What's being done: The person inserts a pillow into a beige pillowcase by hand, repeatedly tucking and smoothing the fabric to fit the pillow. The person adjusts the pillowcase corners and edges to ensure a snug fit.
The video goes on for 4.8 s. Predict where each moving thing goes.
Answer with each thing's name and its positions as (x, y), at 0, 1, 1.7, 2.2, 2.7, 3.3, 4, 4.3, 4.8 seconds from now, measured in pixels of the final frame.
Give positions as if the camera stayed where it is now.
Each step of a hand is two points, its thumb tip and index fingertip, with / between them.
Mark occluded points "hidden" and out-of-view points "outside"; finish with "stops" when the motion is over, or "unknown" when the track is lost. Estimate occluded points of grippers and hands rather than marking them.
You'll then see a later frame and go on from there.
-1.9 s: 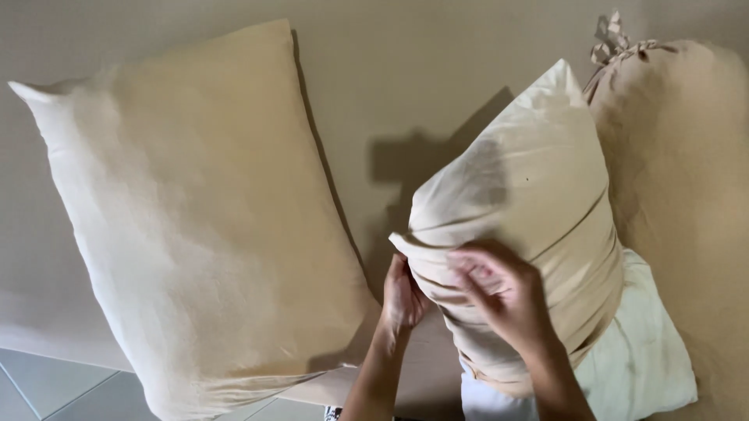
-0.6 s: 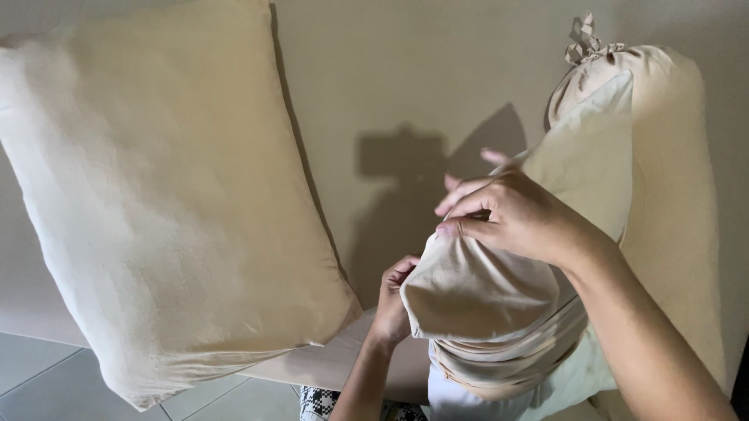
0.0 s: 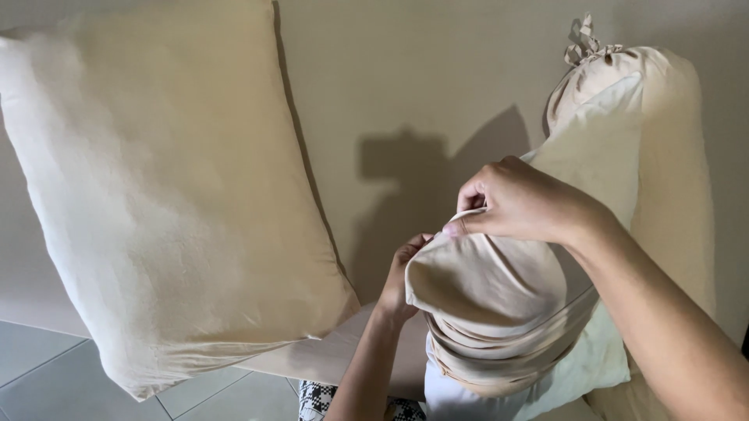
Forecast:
white pillow: (568, 377) (511, 345) (426, 348) (401, 370) (399, 355) outside (432, 406) (434, 417) (429, 409)
beige pillowcase: (532, 257) (447, 193) (368, 176) (398, 207) (381, 180) (426, 209) (417, 234) (410, 231) (420, 242)
left hand: (432, 242)/(441, 247) (446, 318)/(404, 271) (381, 305)/(346, 257) (362, 298)/(357, 261) (348, 300)/(336, 297) (392, 351)/(386, 322) (389, 368)/(373, 313) (393, 345)/(381, 352) (366, 335)/(341, 300)
right hand: (446, 235)/(471, 231) (562, 259)/(572, 265) (407, 232)/(410, 206) (425, 299)/(421, 300) (419, 285)/(424, 265) (442, 352)/(437, 350) (456, 324)/(448, 303) (470, 322)/(472, 302) (499, 345)/(505, 329)

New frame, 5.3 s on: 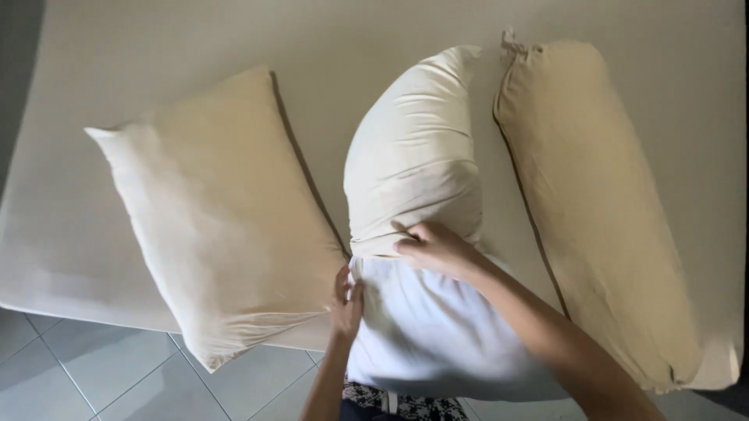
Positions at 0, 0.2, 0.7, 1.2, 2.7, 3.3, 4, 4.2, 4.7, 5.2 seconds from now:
white pillow: (433, 327) (440, 337) (403, 322) (464, 334) (396, 331) (428, 345) (418, 354) (424, 363) (444, 354) (511, 340)
beige pillowcase: (415, 164) (416, 166) (398, 168) (473, 181) (454, 187) (462, 212) (481, 226) (483, 230) (487, 224) (422, 226)
left hand: (362, 283)/(350, 266) (443, 307)/(370, 266) (389, 287)/(348, 266) (382, 297)/(379, 289) (410, 283)/(393, 231) (437, 320)/(432, 306) (411, 271)/(405, 294) (419, 278)/(417, 296) (445, 287)/(442, 301) (485, 310)/(488, 312)
right hand: (397, 251)/(414, 261) (368, 261)/(377, 262) (415, 265)/(418, 253) (386, 286)/(380, 259) (415, 289)/(421, 297) (459, 242)/(463, 238) (442, 222)/(450, 215) (449, 227)/(456, 225) (454, 220)/(463, 210) (411, 255)/(412, 252)

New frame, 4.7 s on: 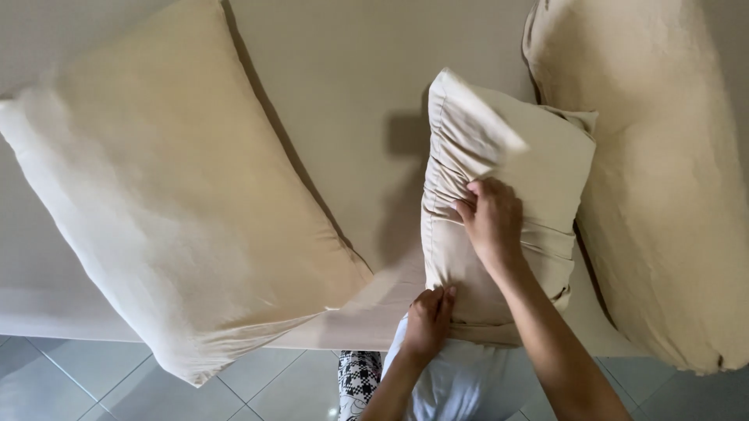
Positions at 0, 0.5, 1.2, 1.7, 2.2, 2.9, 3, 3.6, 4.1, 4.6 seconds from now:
white pillow: (456, 378) (538, 356) (541, 343) (542, 348) (480, 393) (554, 353) (540, 356) (472, 372) (441, 357) (444, 364)
beige pillowcase: (503, 210) (419, 213) (444, 235) (444, 240) (461, 240) (471, 252) (464, 253) (452, 225) (443, 202) (449, 209)
left hand: (453, 292)/(449, 307) (497, 308)/(500, 307) (349, 233)/(360, 245) (373, 236)/(384, 227) (400, 251)/(400, 272) (401, 206)/(408, 223) (388, 217)/(400, 215) (376, 216)/(375, 212) (375, 259)/(364, 255) (386, 266)/(373, 264)
right hand: (459, 205)/(471, 191) (410, 260)/(410, 256) (364, 217)/(377, 199) (373, 213)/(376, 211) (391, 243)/(390, 219) (419, 288)/(411, 277) (402, 294)/(395, 283) (543, 228)/(532, 248) (412, 201)/(410, 178) (413, 209)/(415, 200)

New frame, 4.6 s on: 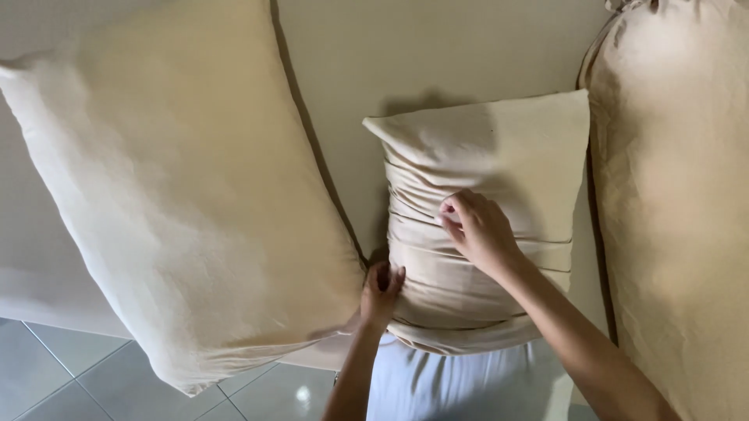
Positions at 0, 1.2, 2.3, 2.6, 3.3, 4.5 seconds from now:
white pillow: (456, 384) outside outside outside (483, 420) (477, 410)
beige pillowcase: (480, 222) (450, 188) (422, 204) (456, 234) (448, 239) (443, 252)
left hand: (404, 272)/(389, 267) (445, 319)/(413, 262) (448, 388)/(402, 337) (417, 355)/(406, 359) (452, 388)/(428, 377) (407, 355)/(399, 346)
right hand: (443, 218)/(446, 209) (420, 400)/(437, 411) (466, 337)/(466, 327) (473, 420)/outside (466, 298)/(467, 289) (593, 280)/(585, 283)

